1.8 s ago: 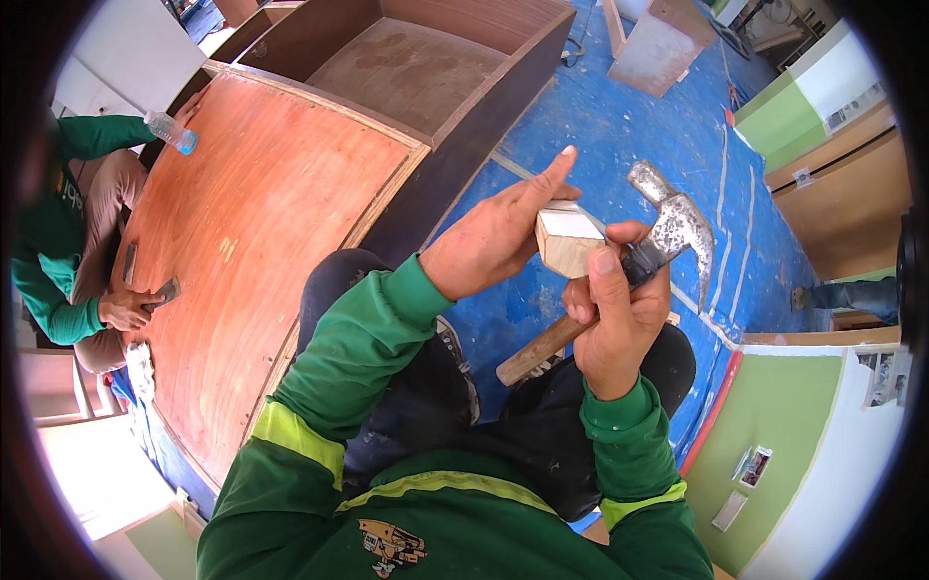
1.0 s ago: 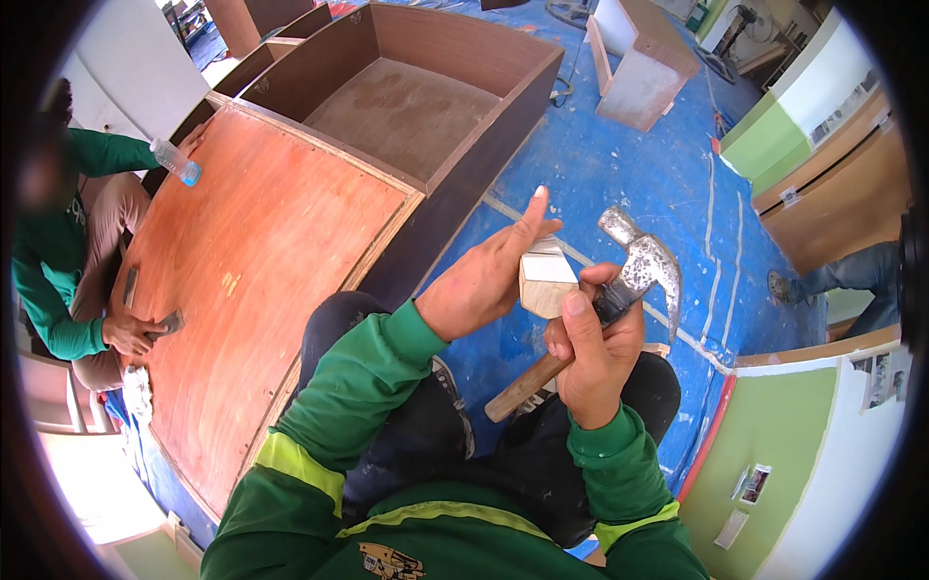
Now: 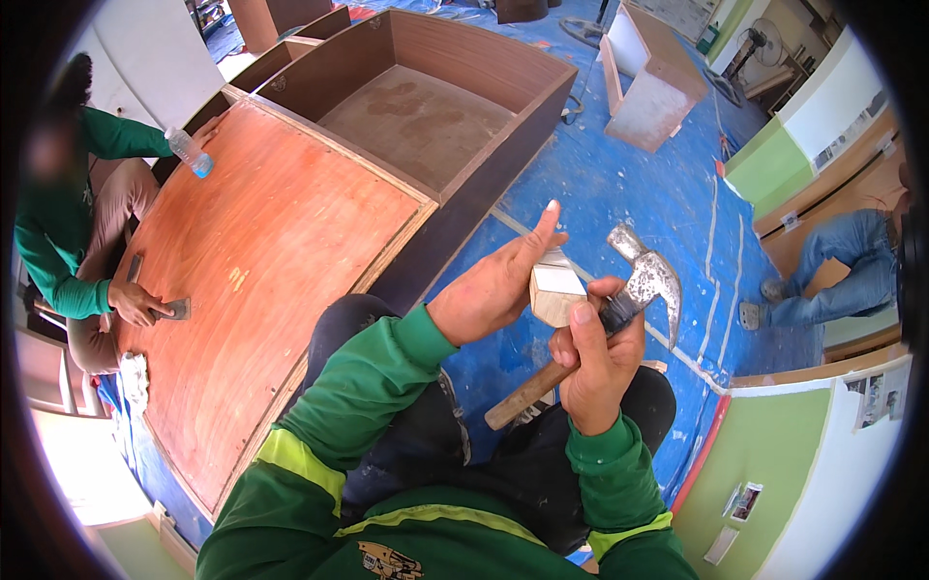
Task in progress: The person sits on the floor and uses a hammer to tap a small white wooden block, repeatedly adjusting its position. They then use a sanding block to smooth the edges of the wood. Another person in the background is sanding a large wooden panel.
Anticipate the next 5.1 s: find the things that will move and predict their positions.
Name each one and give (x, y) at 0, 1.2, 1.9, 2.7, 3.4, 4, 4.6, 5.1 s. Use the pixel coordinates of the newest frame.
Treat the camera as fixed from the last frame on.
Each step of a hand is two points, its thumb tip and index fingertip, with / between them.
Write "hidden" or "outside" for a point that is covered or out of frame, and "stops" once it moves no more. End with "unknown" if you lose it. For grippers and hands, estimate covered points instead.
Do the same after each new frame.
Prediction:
claw hammer with wooden handle: (608, 320) (595, 330) (605, 320) (558, 336) (571, 342) (580, 331) (610, 319) (644, 325)
wooden hand plane with white sole: (556, 284) (532, 251) (522, 248) (513, 286) (527, 299) (521, 267) (536, 256) (573, 280)
left hand: (543, 301)/(556, 200) (524, 253)/(549, 216) (509, 247)/(546, 228) (511, 273)/(528, 233) (530, 311)/(540, 271) (504, 251)/(517, 215) (506, 259)/(529, 215) (523, 286)/(545, 246)
right hand: (578, 307)/(596, 283) (551, 345)/(581, 298) (588, 300)/(594, 282) (531, 316)/(538, 303) (566, 305)/(552, 300) (580, 305)/(569, 294) (621, 281)/(607, 282) (660, 280)/(645, 284)

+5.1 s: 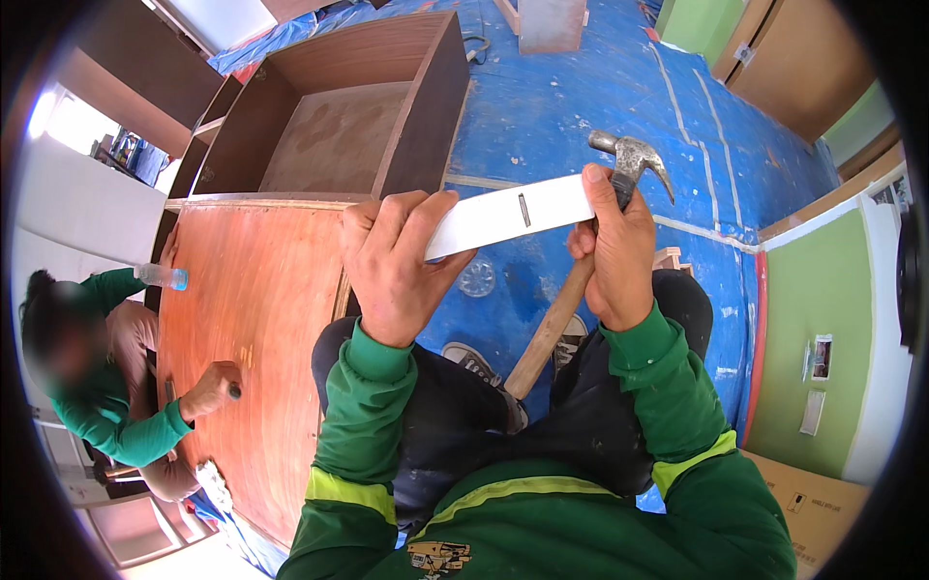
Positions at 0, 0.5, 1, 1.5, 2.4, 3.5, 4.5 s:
claw hammer with wooden handle: (604, 225) (602, 223) (597, 225) (588, 243) (588, 247) (557, 260) (553, 266)
wooden hand plane with white sole: (501, 216) (500, 218) (499, 217) (496, 213) (498, 215) (502, 238) (515, 262)
left hand: (462, 244)/(449, 199) (464, 250)/(449, 204) (463, 243)/(445, 204) (476, 238)/(456, 197) (478, 250)/(457, 199) (490, 263)/(486, 222) (513, 272)/(530, 222)
right hand: (594, 171)/(587, 181) (593, 169)/(584, 181) (592, 165)/(585, 189) (590, 168)/(580, 189) (587, 169)/(578, 189) (549, 198)/(528, 210) (549, 221)/(529, 214)

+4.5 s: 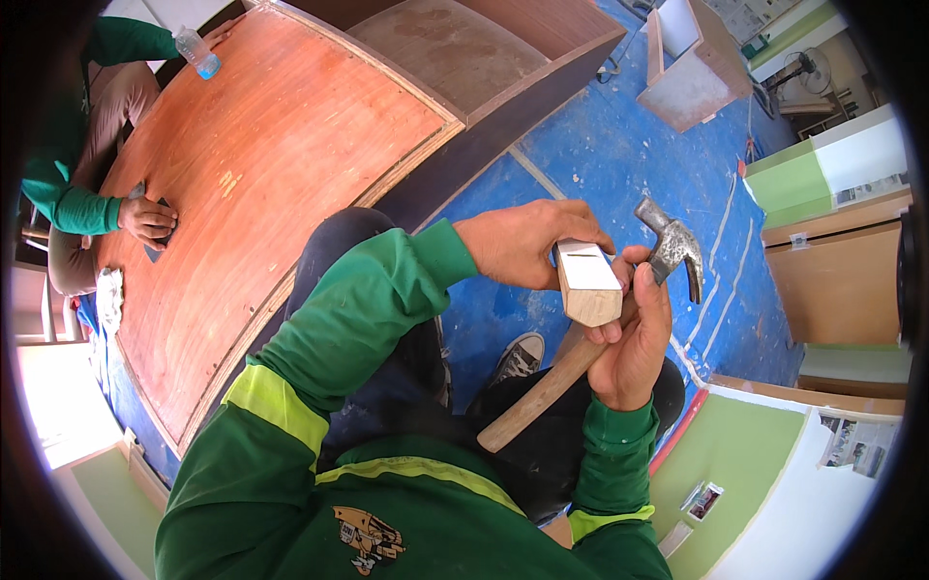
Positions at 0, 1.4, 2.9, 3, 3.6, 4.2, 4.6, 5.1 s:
claw hammer with wooden handle: (627, 304) (625, 306) (595, 298) (595, 297) (593, 292) (564, 270) (539, 238) (540, 327)
wooden hand plane with white sole: (586, 275) (581, 275) (505, 128) (506, 126) (503, 119) (481, 101) (461, 99) (463, 98)
left hand: (570, 280)/(612, 251) (579, 291)/(608, 259) (460, 66)/(544, 143) (459, 65)/(542, 141) (455, 60)/(537, 130) (446, 59)/(508, 102) (501, 67)/(500, 103) (498, 73)/(495, 102)
right hand: (653, 269)/(635, 250) (648, 270)/(632, 251) (627, 268)/(586, 268) (627, 266)/(586, 267) (621, 254)/(581, 258) (542, 289)/(564, 243) (530, 270)/(557, 214) (514, 303)/(536, 255)

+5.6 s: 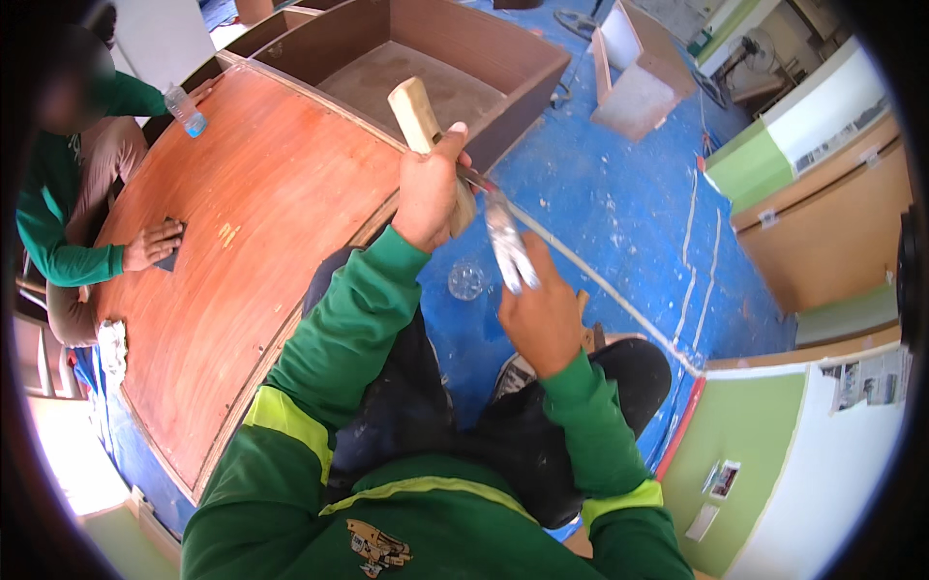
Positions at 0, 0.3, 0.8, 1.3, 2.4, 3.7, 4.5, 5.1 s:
claw hammer with wooden handle: (514, 258) (537, 230) (600, 269) (578, 273) (585, 286) (588, 282) (596, 274) (629, 347)
wooden hand plane with white sole: (433, 152) (435, 156) (548, 263) (530, 236) (551, 240) (554, 241) (498, 175) (473, 175)
left hand: (474, 127)/(469, 148) (472, 134)/(468, 153) (541, 264)/(559, 240) (529, 242)/(551, 216) (554, 246)/(557, 218) (551, 245)/(555, 218) (508, 147)/(523, 160) (472, 135)/(485, 150)
right hand: (509, 285)/(519, 247) (531, 267)/(541, 239) (596, 251)/(580, 233) (567, 244)/(560, 243) (591, 256)/(577, 246) (594, 255)/(581, 243) (584, 265)/(574, 262) (553, 326)/(552, 320)

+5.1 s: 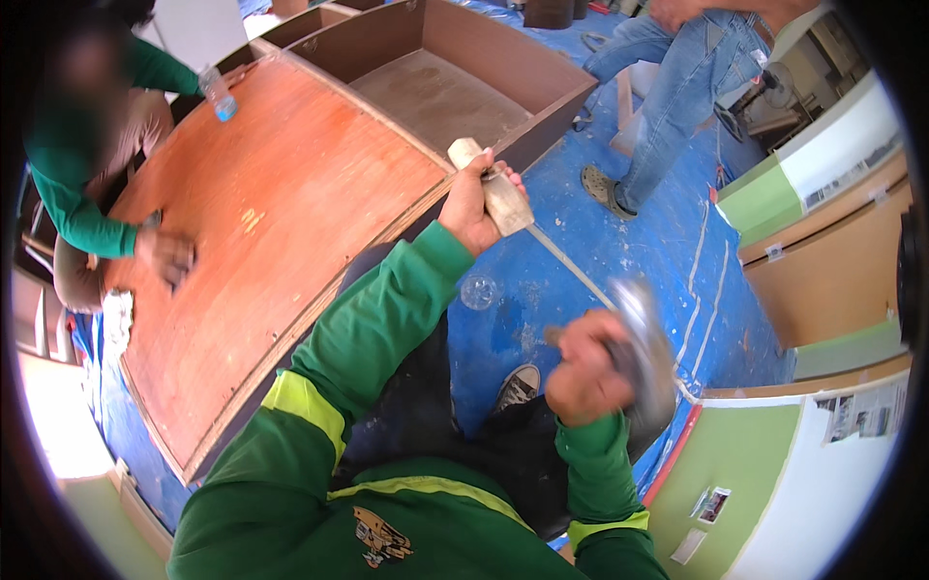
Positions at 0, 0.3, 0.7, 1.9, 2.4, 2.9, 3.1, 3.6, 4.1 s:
claw hammer with wooden handle: (633, 355) (563, 281) (532, 280) (626, 368) (608, 359) (590, 333) (662, 504) (635, 334) (612, 339)
wooden hand plane with white sole: (491, 187) (490, 184) (483, 185) (498, 179) (489, 190) (503, 199) (499, 198) (546, 195) (578, 332)
left hand: (492, 148)/(504, 163) (487, 152)/(496, 169) (495, 155)/(506, 179) (469, 141)/(520, 176) (464, 157)/(514, 178) (474, 173)/(522, 197) (470, 174)/(521, 195) (540, 211)/(568, 216) (553, 321)/(600, 290)
right hand: (563, 332)/(562, 327) (528, 285)/(538, 285) (519, 311)/(531, 306) (565, 369)/(574, 348) (525, 324)/(528, 315) (550, 341)/(553, 337) (610, 474)/(616, 446) (618, 315)/(616, 303) (631, 324)/(602, 304)

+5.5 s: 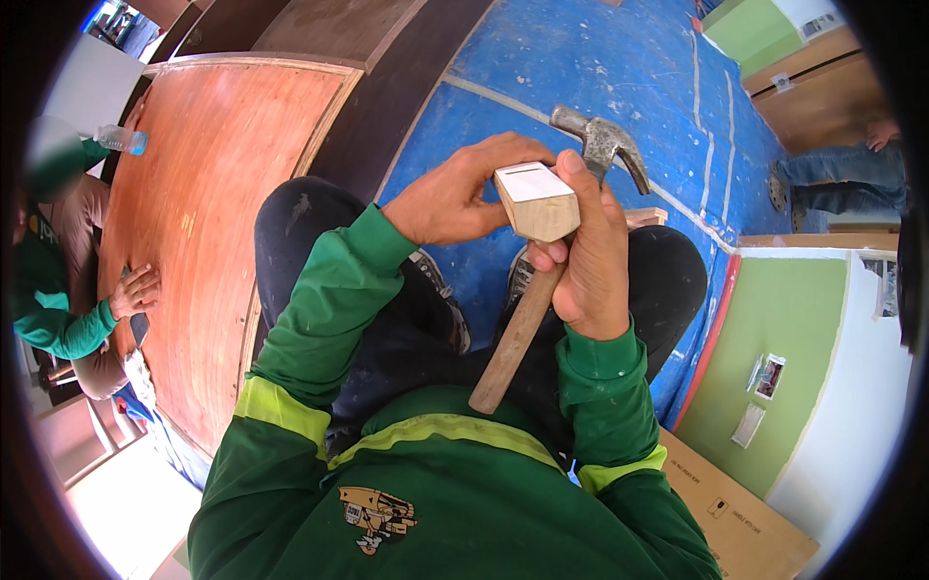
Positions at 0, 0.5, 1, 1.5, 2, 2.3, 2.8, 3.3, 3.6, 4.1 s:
claw hammer with wooden handle: (569, 232) (570, 230) (542, 205) (485, 198) (456, 193) (454, 179) (511, 199) (535, 209) (552, 182) (499, 177)
wooden hand plane with white sole: (534, 196) (534, 194) (354, 66) (360, 82) (363, 100) (356, 103) (364, 110) (377, 129) (372, 113) (376, 110)
left hand: (527, 211)/(556, 168) (528, 207)/(552, 166) (355, 50)/(358, 5) (311, 33)/(371, 38) (330, 49)/(357, 59) (337, 54)/(347, 69) (345, 61)/(355, 77) (357, 71)/(373, 89) (331, 61)/(392, 83) (323, 69)/(391, 81)
right hand: (574, 155)/(555, 170) (574, 156)/(556, 168) (519, 225)/(509, 192) (452, 241)/(454, 233) (432, 236)/(443, 229) (434, 238)/(452, 224) (468, 240)/(484, 241) (481, 231)/(493, 223) (513, 194)/(514, 194) (451, 169)/(471, 169)

